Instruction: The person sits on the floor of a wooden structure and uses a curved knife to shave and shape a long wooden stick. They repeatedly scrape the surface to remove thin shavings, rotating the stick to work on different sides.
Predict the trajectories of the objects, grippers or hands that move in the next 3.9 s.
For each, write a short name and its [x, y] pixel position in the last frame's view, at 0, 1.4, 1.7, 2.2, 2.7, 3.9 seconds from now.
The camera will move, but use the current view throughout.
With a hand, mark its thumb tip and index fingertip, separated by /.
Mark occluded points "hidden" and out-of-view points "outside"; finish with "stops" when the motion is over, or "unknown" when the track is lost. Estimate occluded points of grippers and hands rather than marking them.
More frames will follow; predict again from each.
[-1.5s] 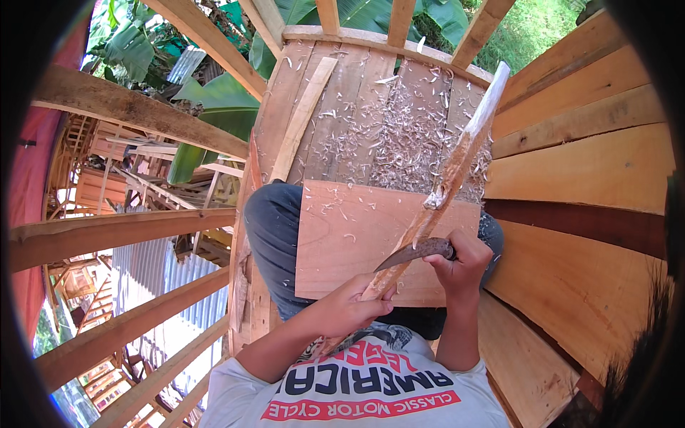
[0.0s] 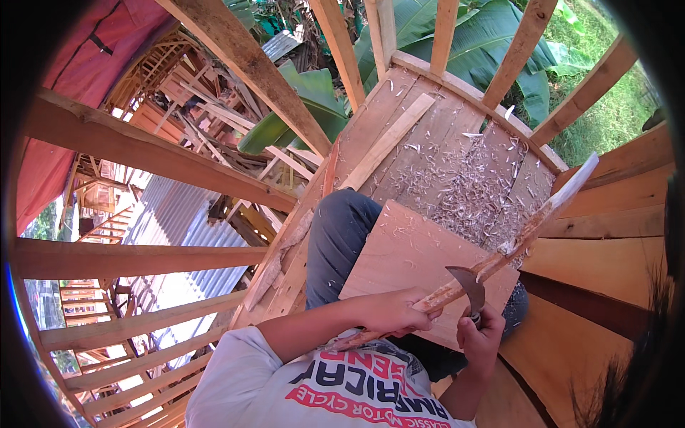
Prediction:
long knotted wooden stick: [482, 273] [480, 254] [476, 249] [479, 258] [474, 261] [475, 262]
curved knife: [472, 291] [467, 283] [457, 288] [460, 299] [464, 293] [457, 302]
left hand: [430, 328]/[426, 320] [436, 318]/[428, 309] [436, 312]/[432, 298] [430, 317]/[425, 300] [428, 317]/[427, 300] [424, 315]/[414, 294]
right hand: [458, 319]/[465, 318] [462, 314]/[463, 317] [454, 315]/[454, 317] [456, 308]/[470, 316] [458, 301]/[474, 312] [452, 307]/[462, 319]

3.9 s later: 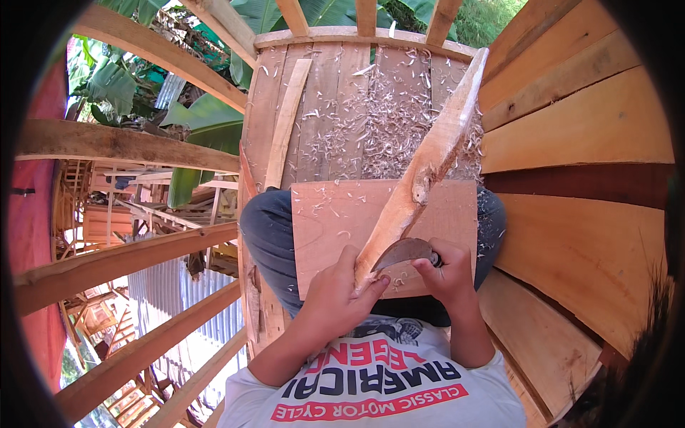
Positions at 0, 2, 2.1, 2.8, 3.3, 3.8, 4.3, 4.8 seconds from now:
long knotted wooden stick: [408, 200] [396, 211] [390, 204] [398, 211] [393, 205] [393, 205] [391, 203] [388, 201]
curved knife: [412, 249] [458, 223] [442, 234] [429, 238] [410, 255] [429, 229] [412, 244] [416, 243]
left hand: [381, 281]/[361, 265] [380, 302]/[348, 279] [378, 299]/[346, 276] [375, 305]/[349, 279] [373, 300]/[348, 273] [375, 300]/[349, 276] [373, 300]/[347, 274] [375, 293]/[345, 273]
right hand: [405, 260]/[429, 262] [445, 240]/[461, 251] [438, 245]/[455, 255] [417, 251]/[451, 249] [402, 266]/[433, 265] [420, 242]/[451, 243] [404, 257]/[436, 253] [410, 253]/[439, 253]

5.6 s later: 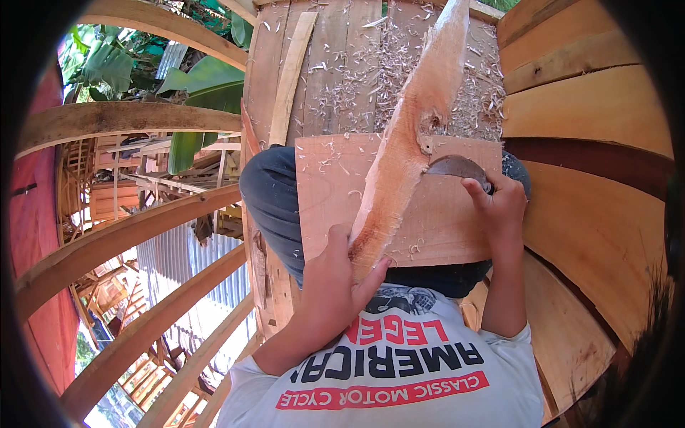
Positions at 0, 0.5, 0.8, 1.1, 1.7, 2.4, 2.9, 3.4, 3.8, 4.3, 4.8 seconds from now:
long knotted wooden stick: [400, 158] [401, 159] [404, 160] [403, 156] [408, 155] [381, 161] [379, 140] [425, 129] [464, 140] [470, 155] [462, 155]
curved knife: [462, 168] [427, 209] [438, 191] [439, 187] [434, 180] [537, 144] [416, 195] [458, 184] [482, 157] [497, 162] [491, 160]
left hand: [383, 265]/[354, 238] [388, 268]/[356, 239] [388, 265]/[357, 238] [389, 265]/[358, 239] [390, 264]/[361, 237] [370, 265]/[351, 238] [365, 240]/[343, 208] [374, 222]/[347, 187] [419, 245]/[399, 203] [389, 269]/[396, 249] [378, 282]/[389, 278]
right hand: [455, 184]/[483, 197] [419, 223]/[457, 218] [427, 206]/[467, 203] [432, 193]/[470, 192] [428, 195]/[469, 192] [518, 150]/[521, 176] [418, 215]/[432, 221] [433, 198]/[436, 206] [437, 184]/[433, 181] [454, 177]/[451, 179] [453, 182]/[445, 184]

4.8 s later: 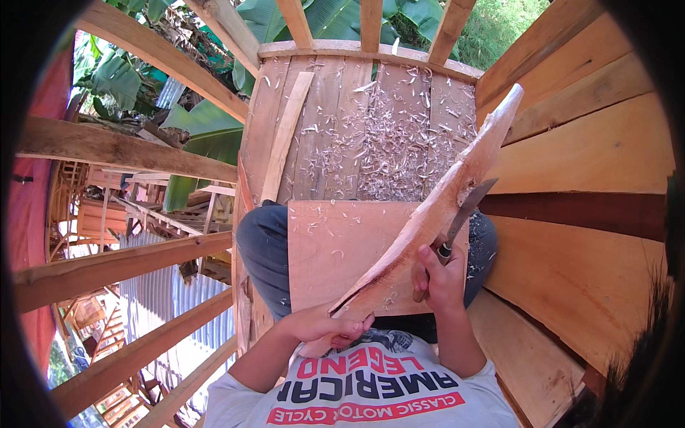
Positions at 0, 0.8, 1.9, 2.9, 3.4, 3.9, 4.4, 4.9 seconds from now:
long knotted wooden stick: [432, 219] [372, 221] [375, 241] [378, 244] [379, 253] [382, 254] [383, 252] [388, 252]
curved knife: [458, 223] [372, 278] [376, 267] [368, 285] [443, 200] [371, 299] [452, 216] [374, 292]
left hand: [357, 328]/[366, 325] [308, 313]/[312, 317] [330, 340]/[344, 346] [329, 343]/[342, 349] [327, 349]/[341, 353] [330, 343]/[330, 347] [334, 347]/[332, 349] [338, 343]/[336, 341]
right hand: [424, 243]/[417, 245] [375, 288]/[396, 295] [378, 274]/[412, 278] [371, 295]/[405, 290] [435, 221]/[462, 236] [373, 306]/[405, 307] [439, 239]/[460, 256] [377, 303]/[410, 298]

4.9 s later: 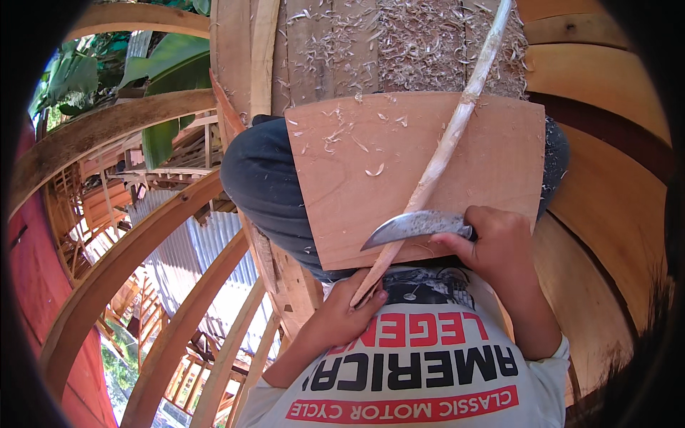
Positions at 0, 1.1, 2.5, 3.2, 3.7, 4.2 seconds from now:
curved knife: [428, 223] [416, 240] [491, 173] [470, 165] [454, 207] [510, 132]
left hand: [386, 292]/[382, 286] [387, 289]/[383, 283] [389, 283]/[382, 274] [392, 285]/[382, 272] [392, 286]/[381, 271] [388, 285]/[379, 279]
right hand: [435, 241]/[474, 228] [428, 254]/[466, 242] [488, 197]/[519, 208] [492, 173]/[523, 181] [455, 224]/[495, 217] [489, 177]/[514, 191]

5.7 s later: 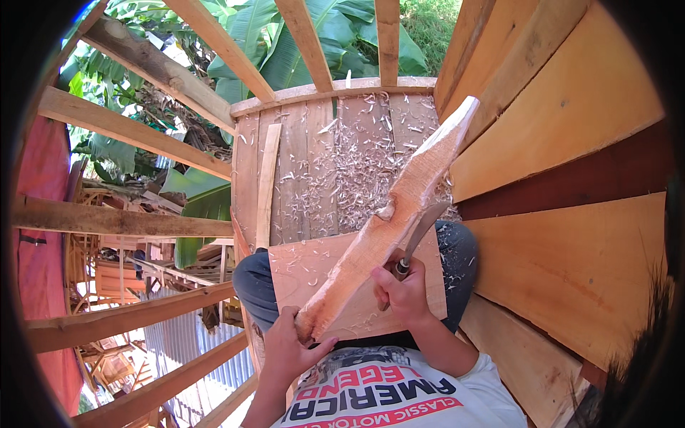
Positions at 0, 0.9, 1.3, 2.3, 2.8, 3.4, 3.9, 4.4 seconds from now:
long knotted wooden stick: [385, 230] [366, 239] [346, 257] [355, 322] [359, 323] [363, 321] stops
curved knife: [416, 238] [396, 263] [411, 249] [373, 307] [405, 245] [395, 268] [388, 293] [394, 252]
left hand: [335, 340]/[303, 314] [347, 324]/[358, 310] [320, 333]/[312, 332] [324, 382]/[321, 372] [322, 385]/[318, 372] stops
right hand: [371, 271]/[377, 265] [360, 299]/[358, 290] [382, 274]/[387, 272] [374, 316]/[399, 314] [402, 261]/[427, 269] [392, 279]/[425, 283] [387, 298]/[419, 301] [384, 270]/[419, 272]

